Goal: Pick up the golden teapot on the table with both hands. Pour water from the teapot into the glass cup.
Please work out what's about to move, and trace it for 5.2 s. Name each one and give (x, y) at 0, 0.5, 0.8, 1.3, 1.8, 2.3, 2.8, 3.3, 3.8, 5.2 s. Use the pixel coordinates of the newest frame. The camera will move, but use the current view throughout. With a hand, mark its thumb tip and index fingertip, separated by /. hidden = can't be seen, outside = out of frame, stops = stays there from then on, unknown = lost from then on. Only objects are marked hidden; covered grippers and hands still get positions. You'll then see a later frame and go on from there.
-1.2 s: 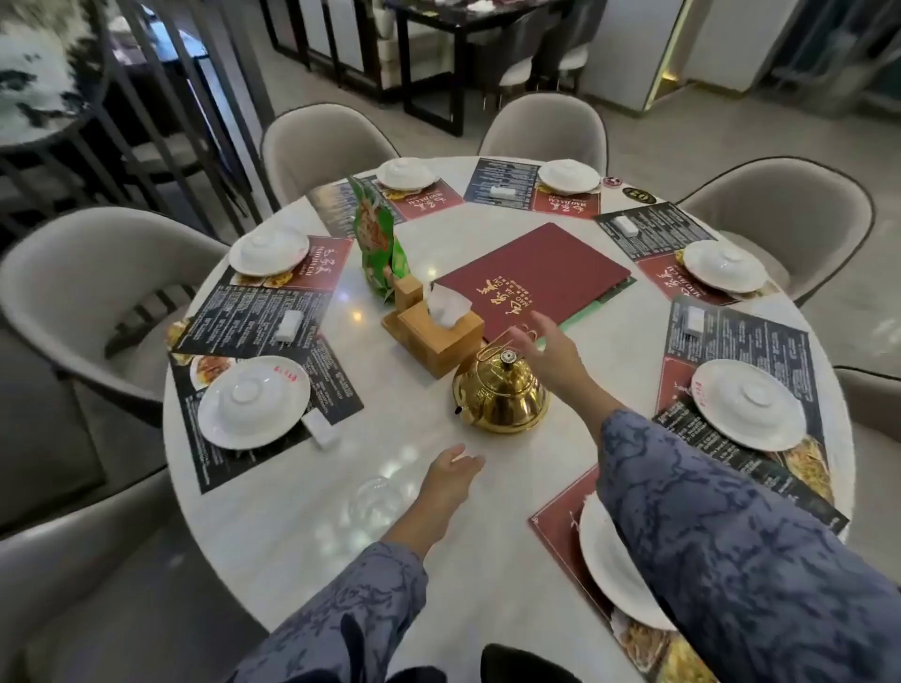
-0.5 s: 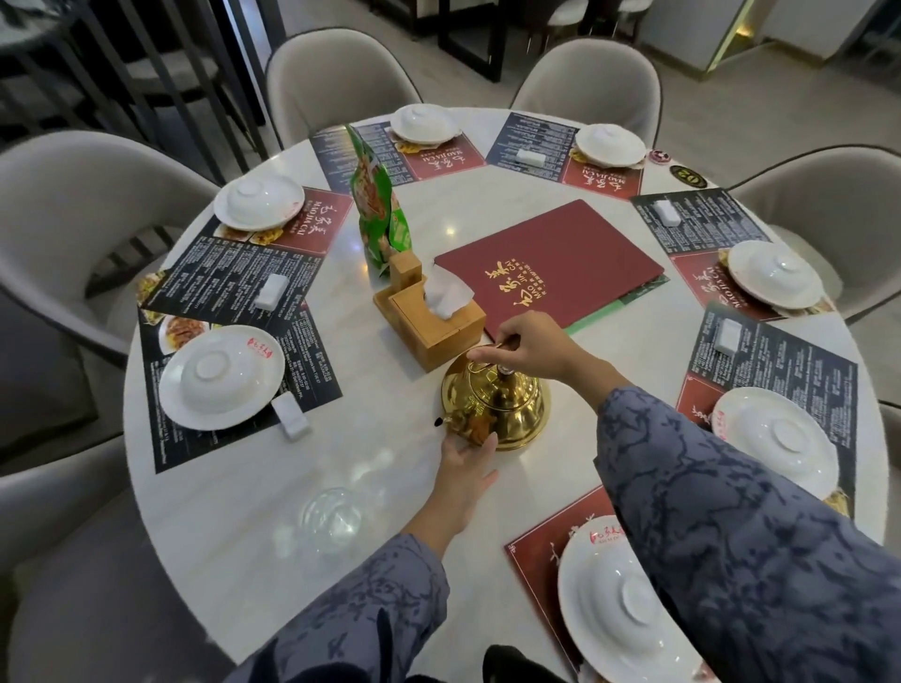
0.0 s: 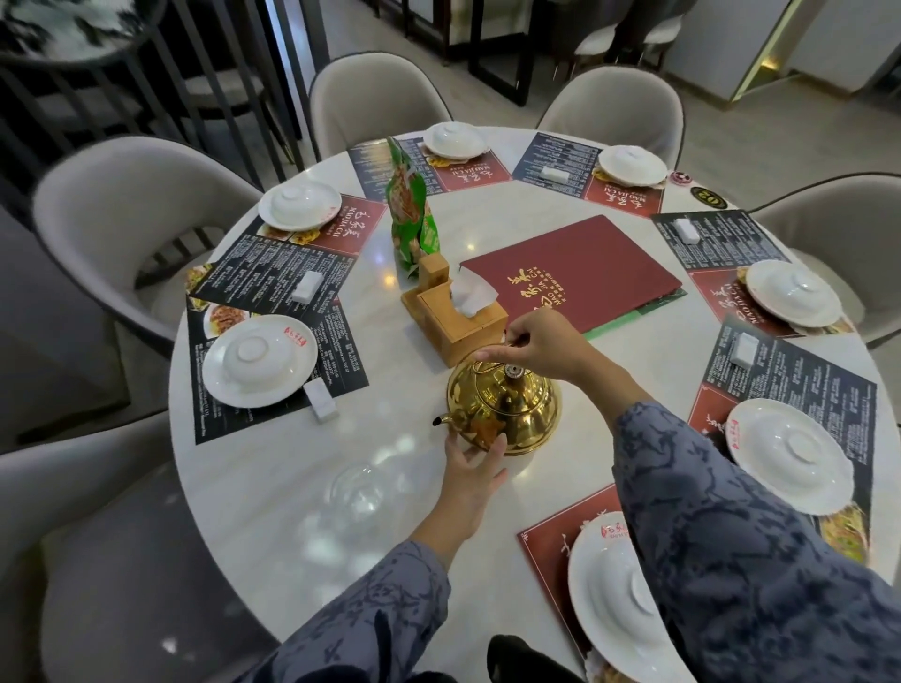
golden teapot: (504, 401) (475, 458) (470, 470) (467, 478) (464, 488) (466, 487) (467, 485) (470, 482) (472, 482) (481, 470)
left hand: (514, 435)/(466, 416) (459, 488)/(446, 465) (451, 498)/(444, 476) (453, 505)/(459, 486) (453, 510)/(463, 495) (451, 511)/(465, 498) (453, 508)/(464, 495) (456, 507)/(468, 495) (455, 507)/(469, 500) (461, 501)/(449, 489)
right hand: (476, 357)/(522, 358) (401, 414)/(465, 400) (377, 428)/(438, 411) (358, 436)/(413, 411) (347, 443)/(395, 408) (344, 444)/(392, 408) (343, 441)/(389, 408) (346, 438)/(390, 412) (346, 438)/(386, 413) (389, 424)/(454, 411)

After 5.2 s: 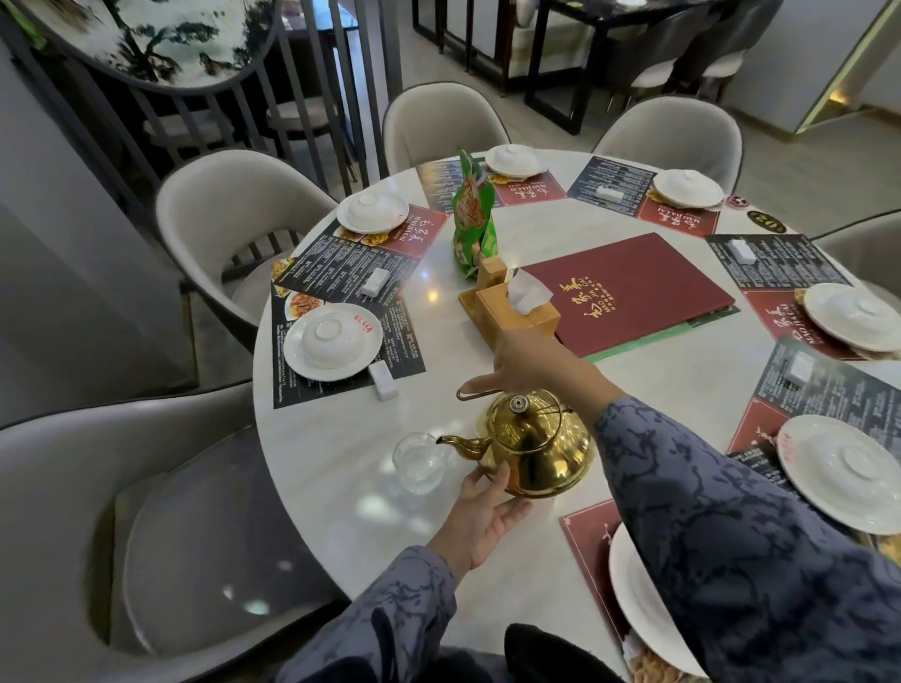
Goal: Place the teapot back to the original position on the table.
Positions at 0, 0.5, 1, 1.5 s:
golden teapot: (535, 441) (551, 395) (566, 373) (567, 371)
left hand: (514, 470)/(500, 464) (545, 417)/(522, 419) (561, 395)/(547, 400) (557, 403)/(547, 404)
right hand: (458, 388)/(516, 381) (537, 336)/(567, 349) (559, 321)/(577, 331) (564, 317)/(582, 330)

